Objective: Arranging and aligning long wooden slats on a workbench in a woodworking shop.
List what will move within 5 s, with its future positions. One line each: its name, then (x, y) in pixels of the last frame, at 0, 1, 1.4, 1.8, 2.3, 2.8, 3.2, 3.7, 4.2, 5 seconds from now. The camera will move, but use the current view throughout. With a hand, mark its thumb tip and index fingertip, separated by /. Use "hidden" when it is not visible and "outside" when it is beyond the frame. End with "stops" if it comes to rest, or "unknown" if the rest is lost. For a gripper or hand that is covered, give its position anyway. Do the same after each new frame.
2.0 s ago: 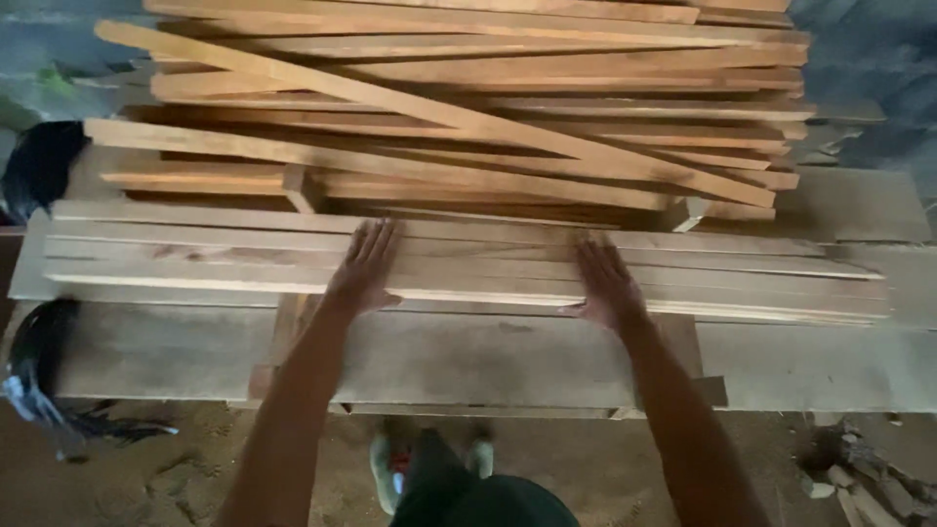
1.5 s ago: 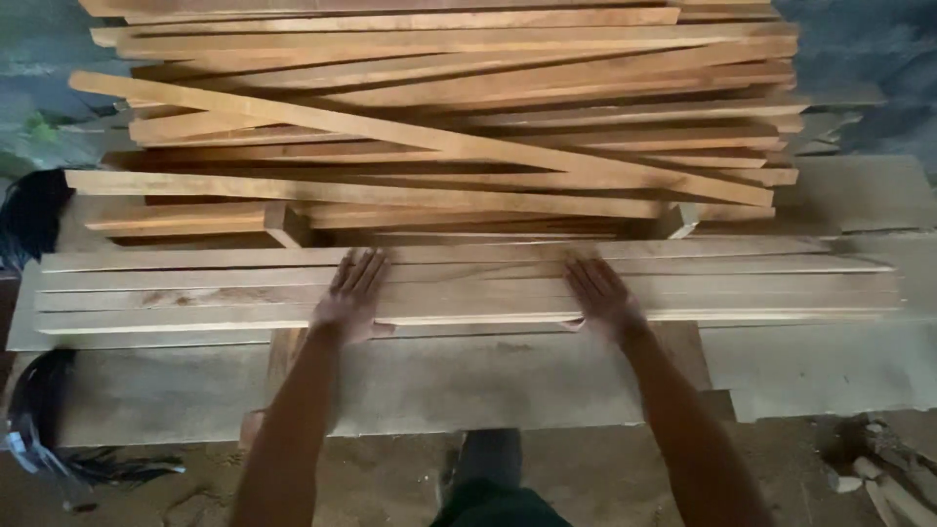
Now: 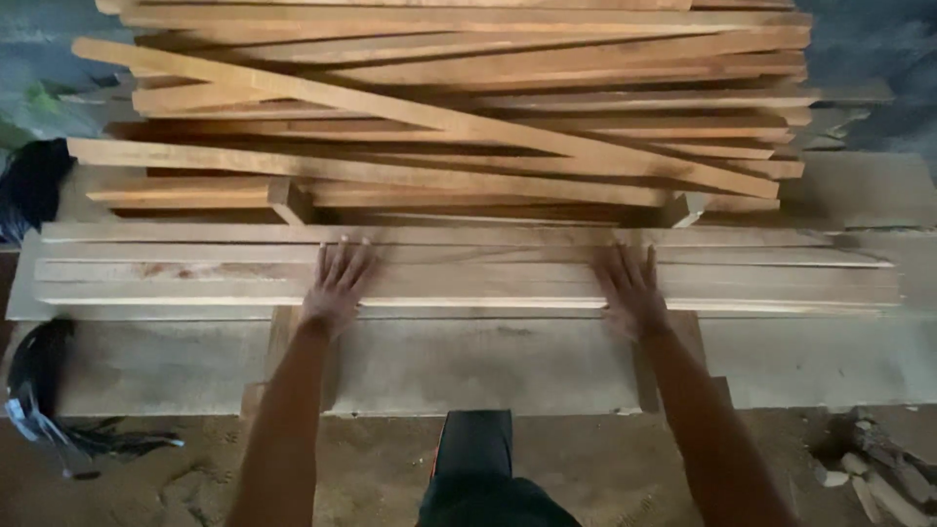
pale wooden slat stack: (477, 293) (478, 320) (471, 329) (474, 335) (475, 335) (478, 346) (479, 348) (484, 345) (484, 348) (475, 343)
left hand: (354, 307)/(375, 260) (363, 305)/(372, 282) (359, 318)/(375, 290) (348, 341)/(367, 301) (363, 351)/(362, 324) (442, 346)/(435, 340) (443, 349)/(444, 332) (355, 353)/(348, 331) (385, 323)/(363, 331) (394, 327)/(388, 325)
right hand: (607, 309)/(593, 261) (607, 316)/(596, 277) (610, 332)/(597, 287) (604, 343)/(597, 301) (597, 352)/(601, 318) (523, 347)/(530, 337) (518, 353)/(514, 333) (603, 354)/(622, 340) (577, 324)/(609, 340) (617, 320)/(623, 325)

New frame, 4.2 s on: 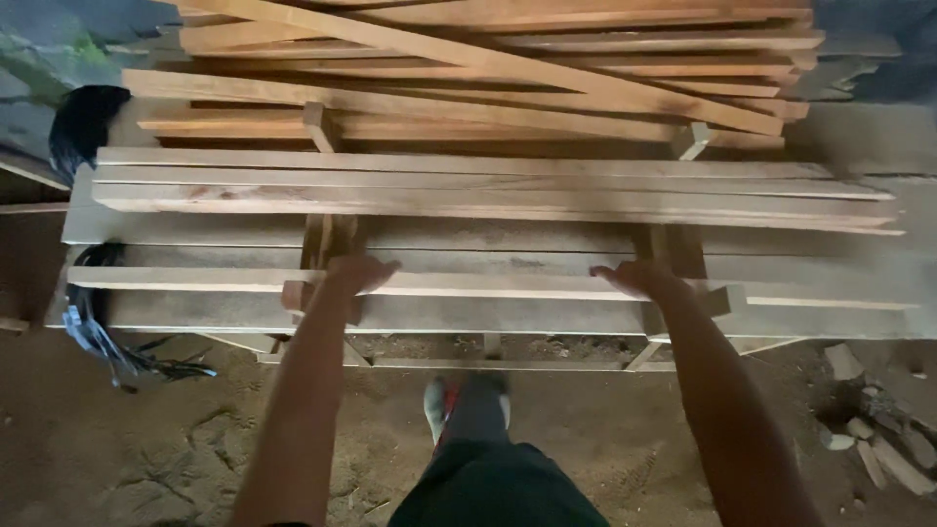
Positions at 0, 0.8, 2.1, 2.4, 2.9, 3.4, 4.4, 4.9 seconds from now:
pale slat stack with reddish knot: (498, 202) (498, 202) (508, 204) (504, 201) (498, 211) (489, 212) (496, 203) (492, 235)
left hand: (399, 262)/(377, 274) (406, 274)/(400, 275) (392, 208)/(393, 224) (395, 199)/(384, 219) (388, 214)/(391, 226) (394, 215)/(348, 224) (409, 210)/(391, 209) (410, 233)/(391, 232)
right hand: (586, 268)/(616, 289) (624, 276)/(630, 281) (631, 207)/(627, 223) (632, 200)/(629, 219) (625, 204)/(620, 221) (635, 216)/(644, 225) (580, 204)/(604, 201) (595, 242)/(612, 240)

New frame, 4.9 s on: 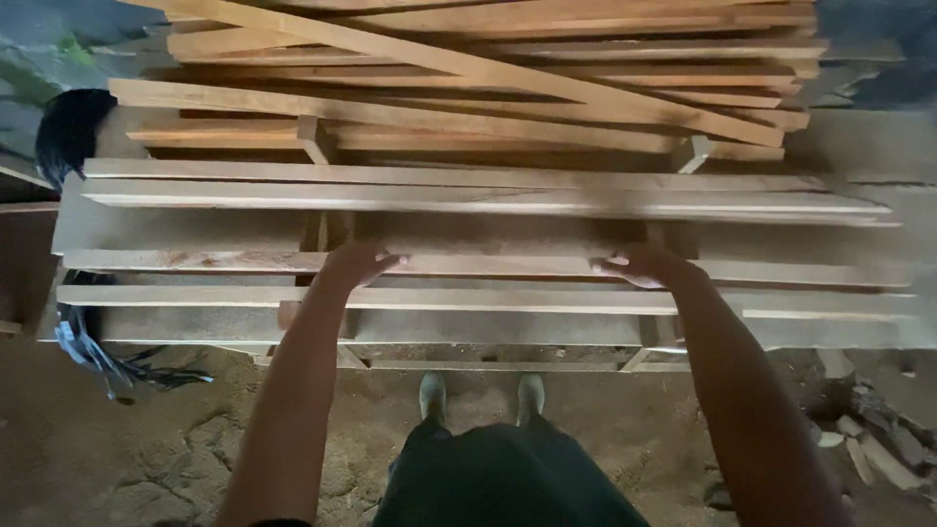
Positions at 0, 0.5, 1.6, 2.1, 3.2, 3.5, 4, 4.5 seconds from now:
pale slat stack with reddish knot: (489, 265) (496, 290) (487, 291) (489, 286) (491, 291) stops
pale slat stack with tapered end: (489, 199) (489, 199) (489, 199) (489, 199) (489, 199) (489, 199) (487, 222) (487, 220)
left hand: (406, 256)/(387, 253) (407, 277)/(384, 273) (424, 304)/(422, 277) (362, 306)/(365, 284) (376, 283)/(370, 282) (406, 261)/(392, 275) (388, 216)/(377, 231) (395, 212)/(388, 226)
right hand: (595, 266)/(613, 260) (597, 297)/(620, 272) (552, 310)/(558, 296) (616, 319)/(613, 278) (589, 277)/(601, 286) (578, 237)/(587, 264) (601, 215)/(600, 230) (612, 208)/(605, 223)

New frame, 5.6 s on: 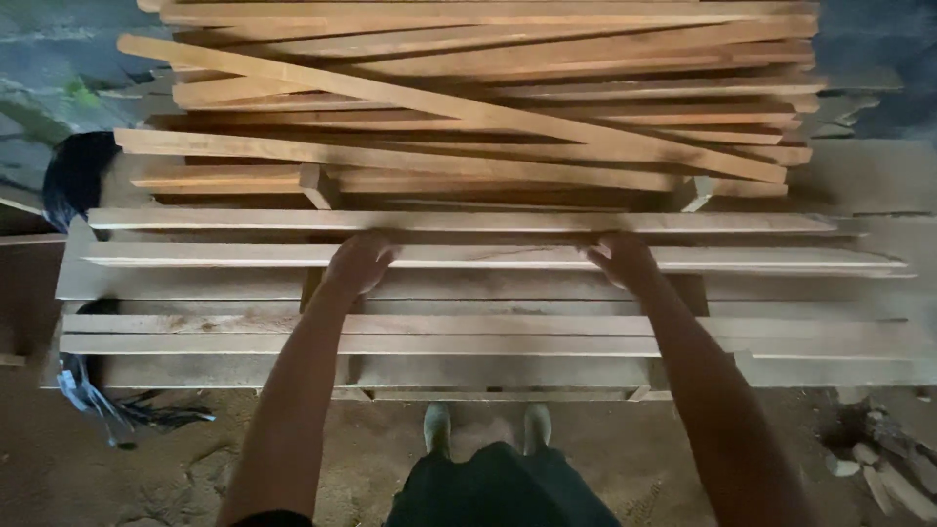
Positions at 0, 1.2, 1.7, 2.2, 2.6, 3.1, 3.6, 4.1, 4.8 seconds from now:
pale slat stack with tapered end: (493, 256) (496, 302) (498, 325) stops
left hand: (398, 246)/(391, 240) (396, 290)/(375, 283) (396, 306)/(377, 298) (388, 313)/(374, 314) (484, 306)/(477, 314) (375, 299)/(365, 310) (380, 297)/(371, 305) (468, 303)/(451, 320) (478, 293)/(467, 301)
right hand: (583, 254)/(595, 243) (583, 287)/(603, 281) (594, 305)/(610, 298) (589, 314)/(604, 309) (515, 318)/(528, 313) (600, 309)/(615, 330) (598, 306)/(621, 329) (556, 315)/(574, 323) (544, 295)/(560, 309)

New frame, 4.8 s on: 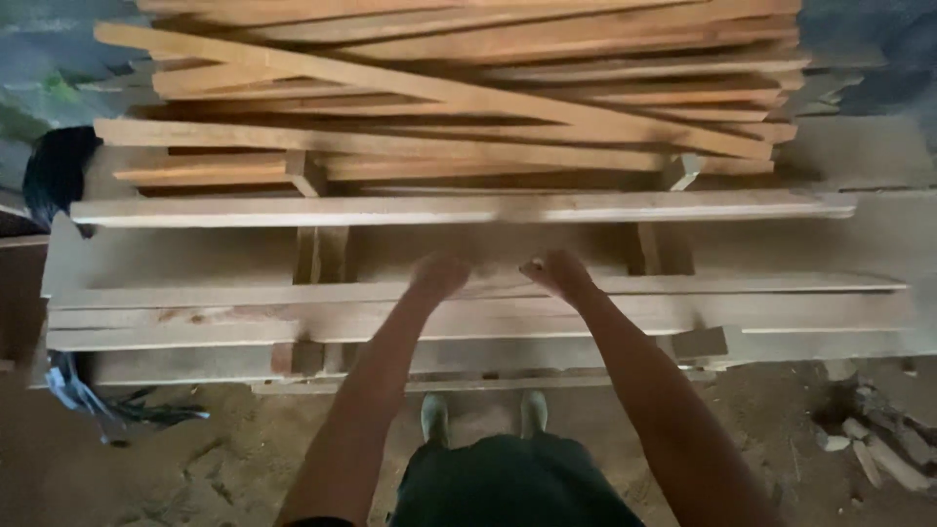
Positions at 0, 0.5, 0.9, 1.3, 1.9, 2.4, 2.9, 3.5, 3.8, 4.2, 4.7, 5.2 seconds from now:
shorter pale wooden slat stack: (466, 208) (461, 210) (459, 210) (459, 211) (452, 222) (444, 243) (443, 263) (441, 257) (450, 256) (457, 261) (455, 267) (461, 261)
left hand: (464, 265)/(454, 274) (411, 241)/(397, 209) (411, 240)/(405, 217) (413, 238)/(404, 212) (404, 243)/(397, 218) (430, 241)/(406, 236) (407, 259)/(399, 268) (407, 250)/(395, 254) (397, 249)/(389, 258) (418, 251)/(416, 256) (412, 263)/(421, 270) (348, 249)/(343, 258)
right hand: (529, 264)/(544, 278) (558, 234)/(569, 211) (558, 233)/(576, 223) (560, 235)/(574, 223) (559, 243)/(574, 227) (542, 242)/(565, 243) (552, 250)/(571, 259) (561, 256)/(572, 246) (577, 253)/(588, 249) (554, 268)/(561, 275) (513, 271)/(522, 273) (600, 260)/(632, 252)

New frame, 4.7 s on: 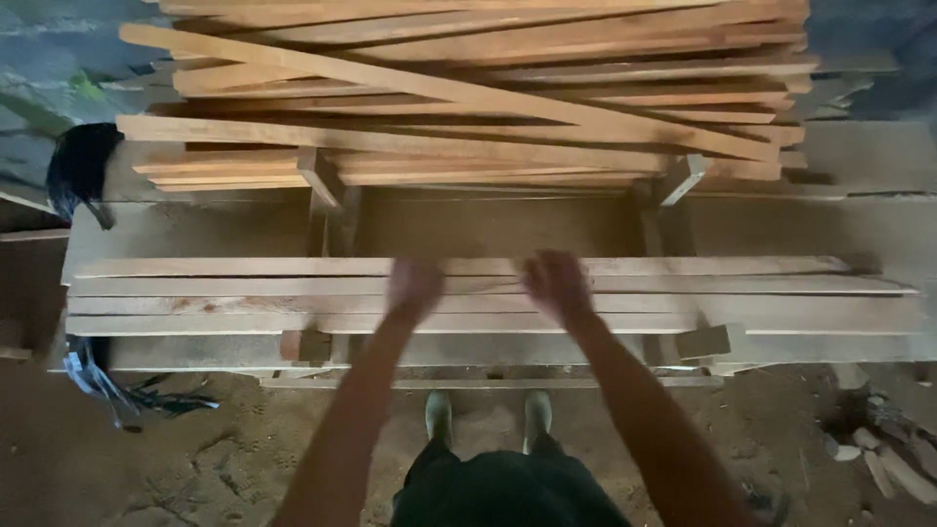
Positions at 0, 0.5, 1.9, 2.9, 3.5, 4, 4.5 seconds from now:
shorter pale wooden slat stack: (471, 266) (475, 262) (472, 259) (477, 267) (469, 265) (456, 262) (451, 254)
left hand: (427, 262)/(436, 269) (364, 247)/(358, 257) (382, 240)/(357, 240) (391, 276)/(383, 255) (399, 282)/(384, 244) (412, 278)/(391, 256) (414, 272)/(401, 248)
right hand: (527, 272)/(536, 275) (614, 263)/(646, 255) (607, 244)/(629, 244) (601, 268)/(620, 254) (603, 273)/(620, 248) (504, 278)/(517, 260) (481, 272)/(499, 251)

